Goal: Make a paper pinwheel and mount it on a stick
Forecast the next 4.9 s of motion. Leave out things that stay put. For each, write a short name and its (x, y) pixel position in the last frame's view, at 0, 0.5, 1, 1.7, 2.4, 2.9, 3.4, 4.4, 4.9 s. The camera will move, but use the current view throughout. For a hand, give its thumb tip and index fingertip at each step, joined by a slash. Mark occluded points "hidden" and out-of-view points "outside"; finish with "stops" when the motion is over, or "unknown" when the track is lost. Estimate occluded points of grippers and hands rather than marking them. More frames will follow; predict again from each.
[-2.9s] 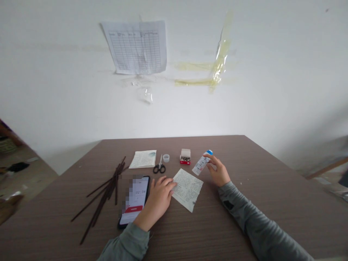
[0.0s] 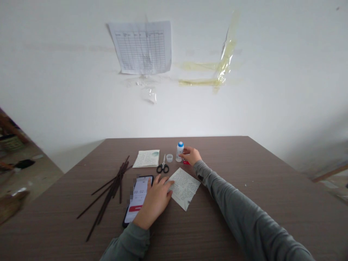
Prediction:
left hand: (166, 191)/(174, 183) (166, 191)/(174, 182) (172, 191)/(177, 182) (175, 190)/(178, 182) (175, 190)/(178, 181) (174, 191)/(181, 183) (176, 192)/(181, 183) (179, 193)/(185, 182) (180, 193)/(187, 185)
right hand: (177, 156)/(179, 152) (179, 156)/(178, 151) (191, 163)/(188, 157) (192, 199)/(189, 191) (198, 188)/(189, 188) (194, 187)/(190, 185) (191, 187)/(188, 188) stops

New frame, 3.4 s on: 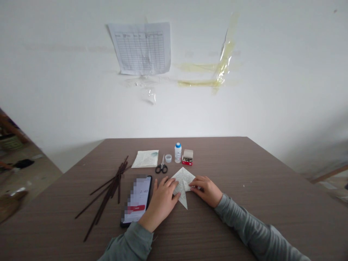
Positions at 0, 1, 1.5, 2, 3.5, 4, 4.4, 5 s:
left hand: (174, 193)/(179, 184) (177, 194)/(183, 183) (178, 194)/(185, 185) stops

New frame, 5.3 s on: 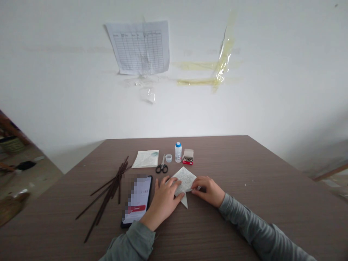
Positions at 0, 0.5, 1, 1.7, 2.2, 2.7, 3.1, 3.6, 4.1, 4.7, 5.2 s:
glue bottle with blue top: (178, 152) (178, 152) (178, 152) (178, 152) (197, 161) (196, 167) (191, 172) stops
left hand: (179, 193)/(182, 183) (175, 192)/(180, 183) (170, 190)/(174, 180) (168, 192)/(172, 180) (171, 192)/(175, 179) (176, 193)/(181, 183) stops
right hand: (189, 192)/(188, 192) (189, 198)/(189, 197) (188, 162)/(177, 157) (188, 159)/(174, 154) (197, 163)/(191, 155) (190, 170)/(197, 173) (185, 177)/(190, 176) (185, 177)/(190, 176) (186, 176)/(189, 174) stops

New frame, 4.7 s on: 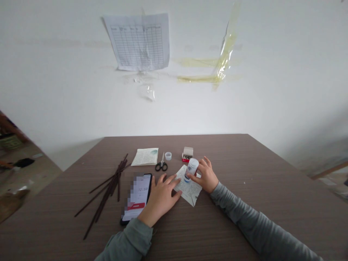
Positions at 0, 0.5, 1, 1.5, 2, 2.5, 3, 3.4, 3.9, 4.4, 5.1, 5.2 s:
glue bottle with blue top: (191, 170) (191, 170) (195, 169) (195, 162) (194, 162) (199, 161) (199, 161) (198, 160) (187, 148) (176, 149) stops
left hand: (176, 191)/(181, 180) (176, 192)/(181, 180) (176, 191)/(181, 180) (177, 191)/(181, 180) (177, 191)/(181, 180) (176, 192)/(181, 181) (175, 192)/(180, 181) (173, 191)/(179, 180) (170, 190)/(177, 180) stops
right hand: (185, 175)/(188, 172) (186, 175)/(187, 170) (195, 168)/(189, 160) (195, 164)/(192, 160) (196, 166)/(194, 156) (197, 164)/(200, 158) (197, 164)/(199, 157) (194, 161)/(198, 157) (182, 151)/(187, 147) (175, 152)/(175, 147) (176, 154)/(175, 147) (178, 155)/(176, 146)

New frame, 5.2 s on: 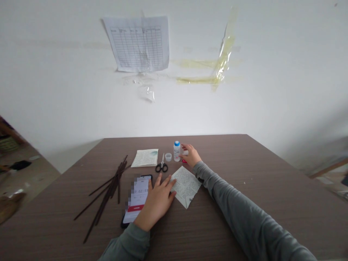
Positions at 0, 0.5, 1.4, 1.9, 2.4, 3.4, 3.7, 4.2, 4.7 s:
left hand: (171, 191)/(177, 181) (173, 191)/(177, 181) (174, 191)/(177, 182) (175, 191)/(180, 182) (177, 191)/(184, 182) (178, 192)/(186, 185) stops
right hand: (179, 156)/(177, 147) (191, 185)/(186, 186) (195, 188)/(189, 193) (191, 187)/(186, 186) (190, 185)/(188, 188) (190, 187)/(185, 187) stops

